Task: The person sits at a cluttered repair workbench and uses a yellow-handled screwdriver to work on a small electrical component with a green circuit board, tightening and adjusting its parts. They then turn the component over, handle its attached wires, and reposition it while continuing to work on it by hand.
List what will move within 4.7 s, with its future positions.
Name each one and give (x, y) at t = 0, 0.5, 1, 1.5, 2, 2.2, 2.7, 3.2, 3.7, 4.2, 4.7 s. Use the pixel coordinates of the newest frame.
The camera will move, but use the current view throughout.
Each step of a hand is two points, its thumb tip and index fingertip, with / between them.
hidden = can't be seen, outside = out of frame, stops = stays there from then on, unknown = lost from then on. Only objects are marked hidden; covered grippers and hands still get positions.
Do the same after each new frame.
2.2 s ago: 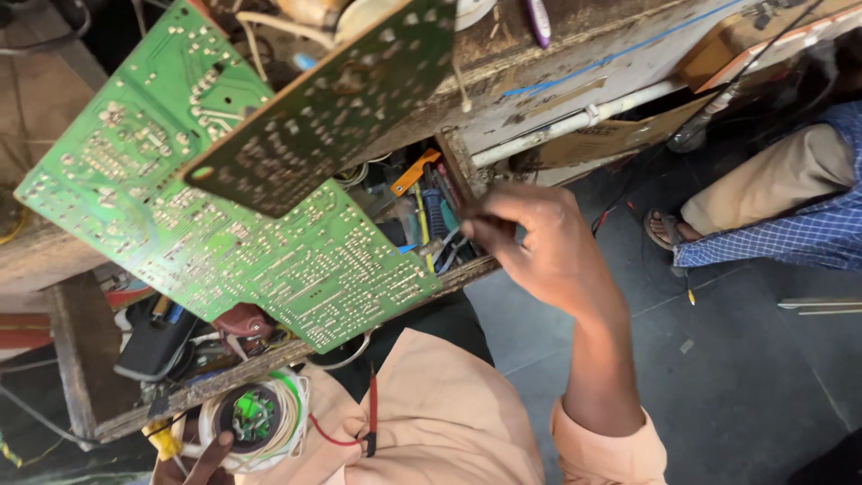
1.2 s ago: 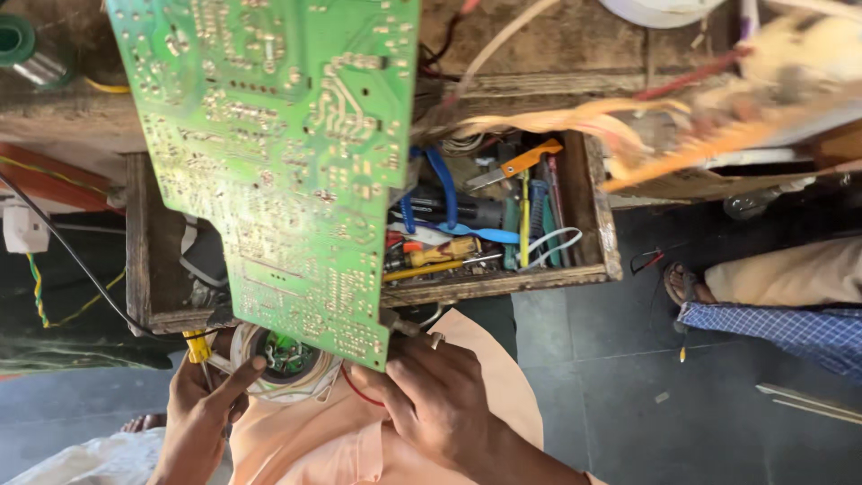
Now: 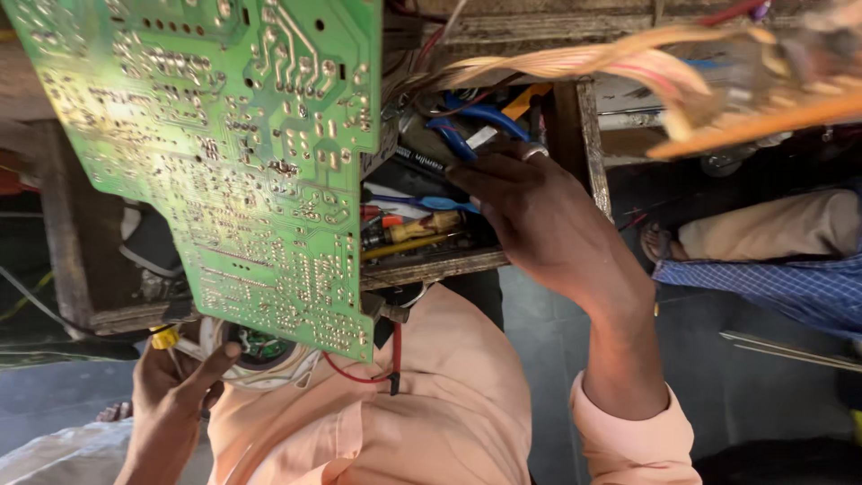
round wire-wrapped component with green circuit board: (263, 346) (277, 329) (284, 324) (279, 327) (290, 326) (287, 326) (282, 326) stops
yellow-handled screwdriver: (166, 338) (174, 327) (190, 317) (191, 314) (203, 309) (202, 308) (199, 309) (194, 310) (193, 312) stops
metal tweezers: hidden hidden hidden hidden (376, 377) (327, 342) (327, 344) (334, 325) (324, 339) (301, 325) (321, 326)
blue-handled pliers: (471, 124) (507, 144) hidden hidden hidden hidden hidden hidden hidden hidden hidden
left hand: (232, 347)/(210, 347) (248, 340)/(219, 302) (258, 341)/(233, 303) (258, 338)/(225, 293) (269, 342)/(233, 307) (267, 344)/(233, 310) (262, 342)/(229, 307) stops
right hand: (481, 204)/(448, 169) (397, 183)/(378, 156) (464, 159)/(448, 137) (554, 188)/(538, 162) (385, 374)/(376, 363) (333, 350)/(318, 337) (331, 340)/(298, 331) (325, 325)/(312, 320) (324, 341)/(301, 332) (327, 345)/(297, 332) (328, 328)/(314, 325)

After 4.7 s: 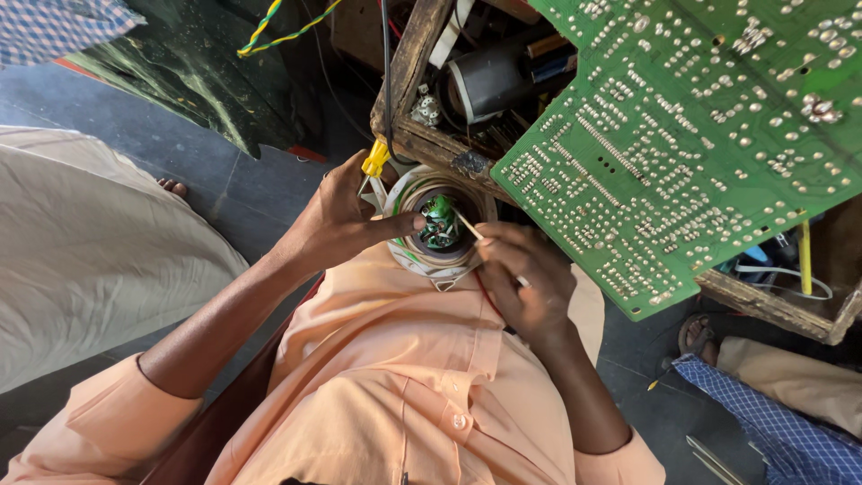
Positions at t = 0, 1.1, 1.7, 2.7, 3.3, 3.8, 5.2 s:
round wire-wrapped component with green circuit board: (439, 222) (440, 224) (442, 224) (442, 224) (440, 226) (431, 232) (423, 230)
yellow-handled screwdriver: (374, 160) (376, 160) (376, 162) (376, 163) (370, 166) (354, 174) (349, 176)
metal tweezers: (485, 245) (480, 246) (472, 226) (515, 258) (529, 270) (529, 269) (485, 231)
left hand: (426, 220)/(404, 174) (426, 222)/(404, 174) (422, 222)/(402, 177) (424, 227)/(400, 178) (422, 233)/(388, 191) (414, 254)/(372, 212) (411, 253)/(372, 215)
right hand: (482, 250)/(487, 241) (478, 259)/(473, 242) (491, 245)/(485, 245) (505, 258)/(520, 245) (520, 272)/(536, 262) (528, 277)/(539, 265) (472, 236)/(489, 220)

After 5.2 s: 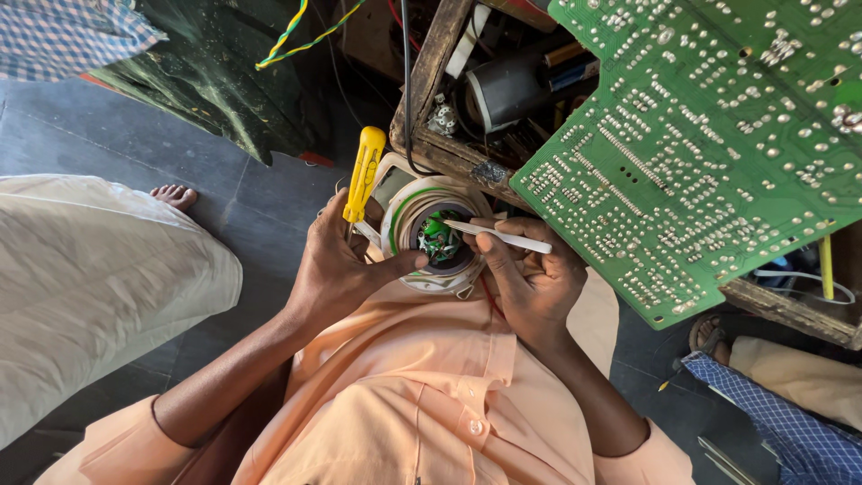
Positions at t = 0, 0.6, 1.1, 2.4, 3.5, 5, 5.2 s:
round wire-wrapped component with green circuit board: (436, 236) (436, 233) (438, 235) (424, 220) (442, 230) (445, 241) (444, 240)
yellow-handled screwdriver: (361, 182) (358, 175) (366, 171) (387, 153) (366, 165) (414, 202) (417, 202)
metal tweezers: (498, 236) (496, 236) (486, 240) (541, 306) (782, 270) (689, 322) (689, 322)
left hand: (424, 258)/(384, 221) (419, 252)/(387, 209) (416, 250)/(394, 202) (408, 201)/(383, 122) (351, 195)/(345, 183) (434, 225)/(432, 205) (435, 222)/(432, 204)
right hand: (485, 240)/(502, 224) (491, 238)/(505, 232) (495, 242)/(507, 237) (546, 307)/(564, 291) (810, 302)/(819, 288) (388, 224)/(404, 179) (389, 226)/(404, 177)

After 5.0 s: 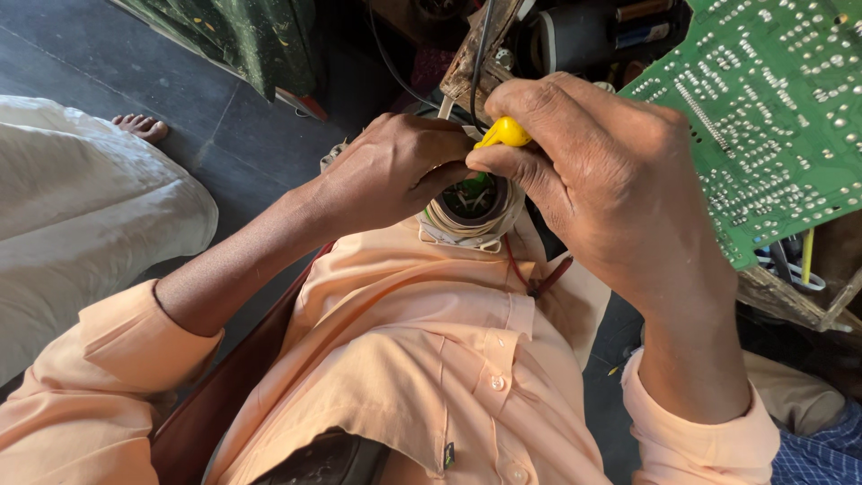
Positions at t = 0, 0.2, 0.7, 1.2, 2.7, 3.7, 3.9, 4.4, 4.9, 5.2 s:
round wire-wrapped component with green circuit board: (470, 199) (470, 198) (470, 197) (469, 197) (468, 172) (432, 205) (433, 204) (435, 207) (430, 183) (443, 194)
yellow-handled screwdriver: (502, 133) (505, 134) (499, 135) (498, 148) (512, 117) (541, 173) (548, 170) (624, 217) (540, 278) (523, 245)
left hand: (471, 178)/(469, 159) (473, 175)/(470, 158) (472, 176)/(469, 157) (474, 173)/(473, 154) (445, 168)/(425, 149) (421, 176)/(420, 159) (422, 178)/(424, 157) (425, 184)/(443, 141) (412, 159)/(423, 130) (430, 172)/(433, 110)
right hand: (465, 156)/(501, 106) (466, 158)/(500, 105) (476, 153)/(494, 112) (502, 158)/(501, 117) (504, 117)/(513, 85) (544, 184)/(537, 158) (539, 186)/(540, 150) (598, 224)/(661, 173) (518, 267)/(506, 232) (485, 234)/(478, 200)

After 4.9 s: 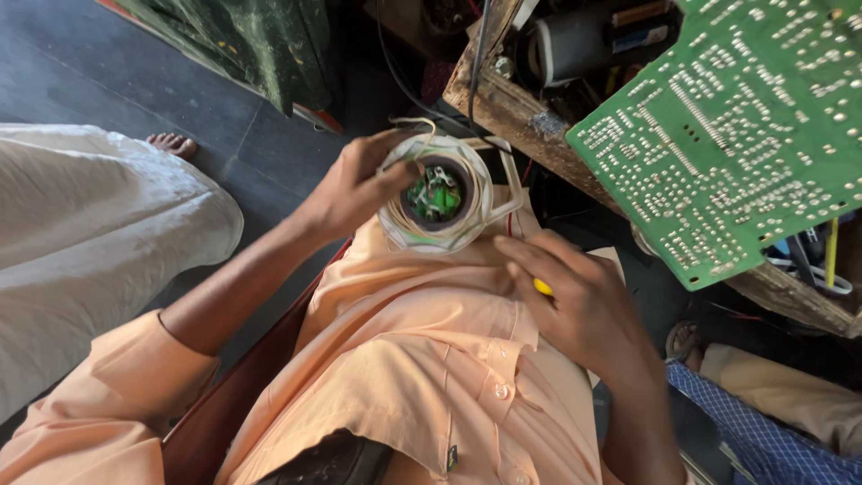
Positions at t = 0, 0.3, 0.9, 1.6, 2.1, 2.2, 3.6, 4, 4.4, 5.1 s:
round wire-wrapped component with green circuit board: (436, 194) (449, 204) (470, 209) (469, 202) (470, 200) (470, 200) (453, 202) stops
yellow-handled screwdriver: (543, 287) (526, 253) (522, 253) (518, 253) (516, 252) (517, 253) (494, 219) (495, 222) (499, 218) (507, 222)
left hand: (415, 171)/(427, 143) (432, 183)/(434, 124) (462, 217)/(467, 206) (452, 218)/(455, 198) (452, 217)/(447, 211) (451, 218)/(448, 215) (450, 219)/(449, 208) (446, 220)/(441, 209) (447, 220)/(447, 211) (454, 228)/(454, 218)
right hand: (521, 276)/(508, 241) (488, 243)/(480, 210) (489, 243)/(478, 210) (489, 242)/(478, 214) (488, 241)/(477, 213) (490, 241)/(478, 214) (462, 221)/(462, 211) (462, 220)/(462, 208) (461, 218)/(461, 207) (469, 226)/(461, 217)

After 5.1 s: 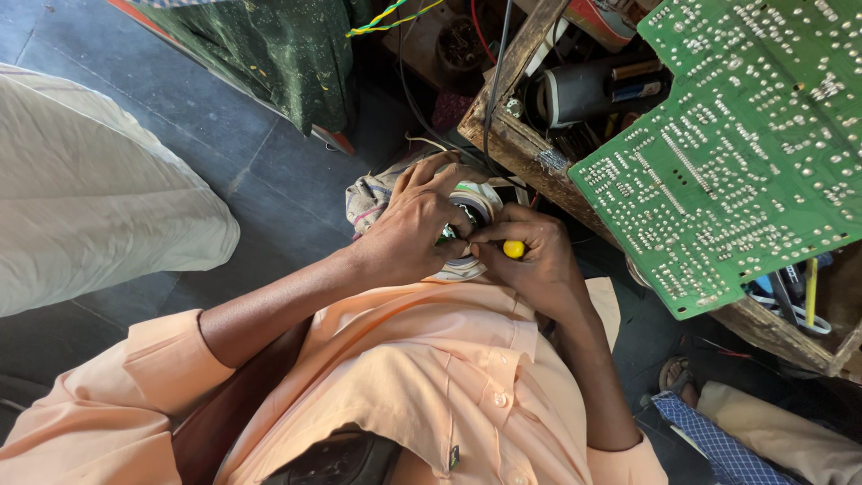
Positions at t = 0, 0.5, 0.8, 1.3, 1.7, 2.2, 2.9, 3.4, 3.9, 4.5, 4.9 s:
round wire-wrapped component with green circuit board: (465, 226) (465, 221) (466, 226) (463, 222) (464, 223) (464, 223) (463, 221) (466, 220) (467, 214) (471, 210) (472, 208)
left hand: (463, 250)/(463, 241) (462, 246)/(464, 234) (464, 244)/(459, 238) (461, 247)/(454, 238) (463, 245)/(456, 239) (463, 245)/(449, 243) (460, 245)/(453, 243) (471, 242)/(448, 232) (462, 236)/(449, 226) stops
right hand: (477, 249)/(470, 240) (470, 244)/(475, 234) (476, 252)/(483, 232) (480, 245)/(479, 232) (482, 238)/(476, 235) (478, 243)/(472, 228) (472, 241)/(472, 234) (476, 241)/(472, 214) (477, 241)/(467, 221) (473, 245)/(471, 227) (475, 250)/(468, 229)

